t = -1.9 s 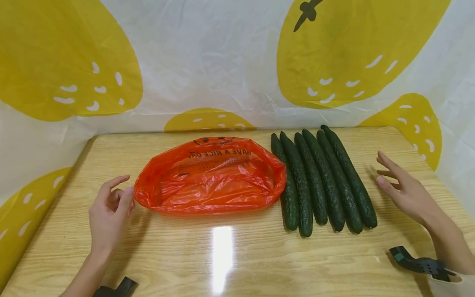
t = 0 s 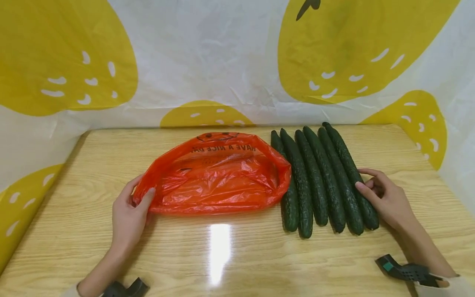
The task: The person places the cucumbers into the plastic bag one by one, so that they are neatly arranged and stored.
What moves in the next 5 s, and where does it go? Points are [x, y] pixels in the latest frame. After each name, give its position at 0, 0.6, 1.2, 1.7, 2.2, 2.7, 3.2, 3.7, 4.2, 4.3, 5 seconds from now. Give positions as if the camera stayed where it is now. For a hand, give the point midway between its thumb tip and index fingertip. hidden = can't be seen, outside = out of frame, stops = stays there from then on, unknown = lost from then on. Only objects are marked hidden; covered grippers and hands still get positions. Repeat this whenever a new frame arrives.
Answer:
bumpy cucumber with a stem tip: [353, 174] [353, 174] [353, 174] [353, 174] [353, 174] [357, 176] [360, 176] [366, 178] [370, 161] [367, 156] [341, 135]
left hand: [155, 183] [153, 189] [156, 192] [156, 194] [152, 196] stops
right hand: [365, 179] [365, 179] [364, 178] [364, 177] [359, 172] [363, 171] [368, 168] [366, 167] [375, 153] [374, 149] [348, 129]

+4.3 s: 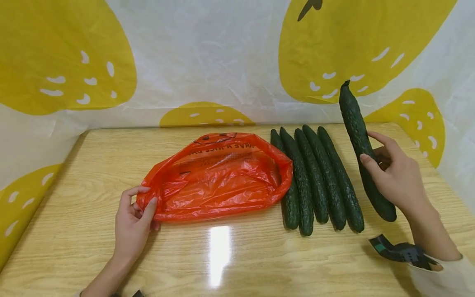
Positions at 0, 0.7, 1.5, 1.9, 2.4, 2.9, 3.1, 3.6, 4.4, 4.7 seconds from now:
bumpy cucumber with a stem tip: [365, 153] [339, 131] [292, 118] [263, 110] [226, 115] [215, 140] [213, 144] [207, 161] [204, 180] [203, 184]
left hand: [156, 197] [155, 196] [156, 196] [157, 196] [157, 196] [157, 197] [157, 197] [157, 196] [152, 196] [146, 195]
right hand: [372, 145] [346, 126] [299, 118] [274, 120] [242, 126] [229, 146] [226, 151] [223, 167] [222, 184] [218, 187]

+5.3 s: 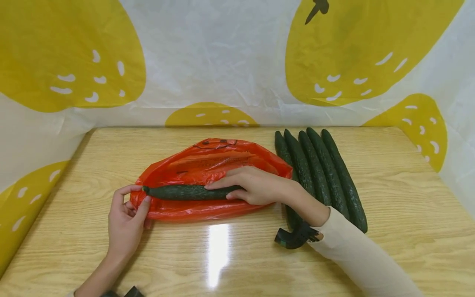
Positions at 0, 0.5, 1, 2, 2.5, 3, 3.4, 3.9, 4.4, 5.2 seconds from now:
bumpy cucumber with a stem tip: [208, 192] [211, 194] [214, 197] stops
right hand: [222, 193] [223, 195] [223, 198] [225, 196] [226, 198] [227, 198] [230, 190] [253, 172] [304, 157] [348, 152]

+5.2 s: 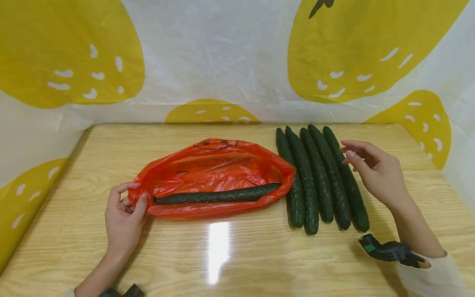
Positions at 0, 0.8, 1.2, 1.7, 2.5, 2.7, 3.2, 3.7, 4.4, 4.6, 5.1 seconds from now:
right hand: [350, 149] [358, 161] [354, 167] [353, 169] [352, 169] [352, 169] [352, 169] [352, 170] [356, 170] stops

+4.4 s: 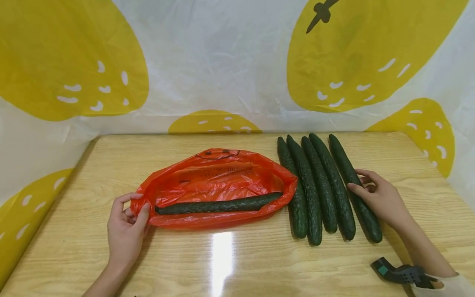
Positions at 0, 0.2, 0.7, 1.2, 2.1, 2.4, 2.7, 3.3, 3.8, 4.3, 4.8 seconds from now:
smooth dark green cucumber: [355, 188] [356, 188] [356, 188] [357, 190] [363, 178] [362, 173] [357, 167] [340, 154] [315, 139] [290, 130] [251, 120]
right hand: [359, 178] [358, 178] [360, 178] [361, 179] [367, 164] [367, 160] [363, 156] [347, 147] [324, 138] [301, 133] [266, 132]

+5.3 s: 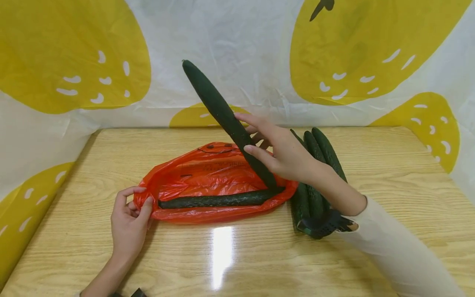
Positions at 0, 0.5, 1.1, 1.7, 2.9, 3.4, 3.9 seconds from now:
smooth dark green cucumber: [230, 123] [224, 137] [224, 155] [219, 169] [221, 185] stops
right hand: [246, 134] [242, 146] [240, 163] [235, 174] [231, 186] stops

